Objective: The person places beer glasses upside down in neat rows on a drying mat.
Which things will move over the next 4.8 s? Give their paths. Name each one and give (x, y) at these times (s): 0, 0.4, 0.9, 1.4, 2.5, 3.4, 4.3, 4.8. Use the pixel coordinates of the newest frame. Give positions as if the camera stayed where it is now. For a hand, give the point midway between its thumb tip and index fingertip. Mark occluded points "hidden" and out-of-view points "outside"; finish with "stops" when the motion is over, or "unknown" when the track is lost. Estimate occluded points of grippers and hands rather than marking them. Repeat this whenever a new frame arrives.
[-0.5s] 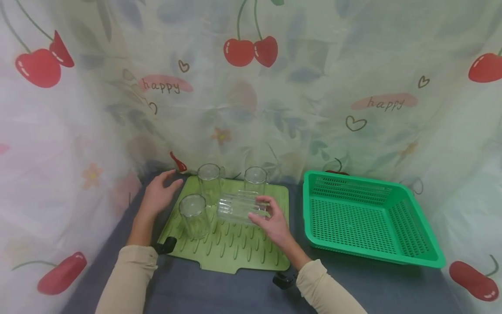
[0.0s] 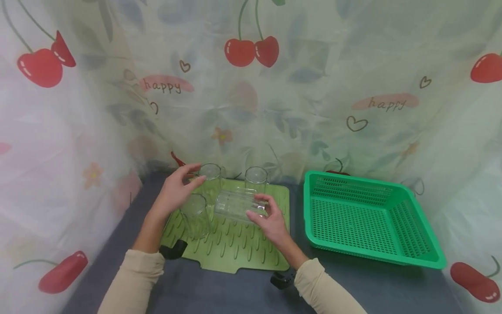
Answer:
clear ribbed beer glass: (241, 207) (238, 204) (239, 200) (238, 202) (235, 207) (241, 207) (248, 211) (249, 213)
left hand: (206, 170) (224, 181) (229, 187) (228, 190) (238, 200) (224, 182) (191, 179) (189, 193)
right hand: (251, 203) (250, 201) (251, 199) (250, 199) (240, 210) (245, 209) (249, 212) (248, 212)

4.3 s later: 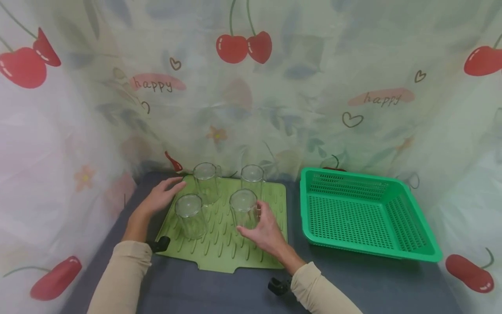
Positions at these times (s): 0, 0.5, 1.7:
left hand: (186, 180) (184, 193) (182, 206)

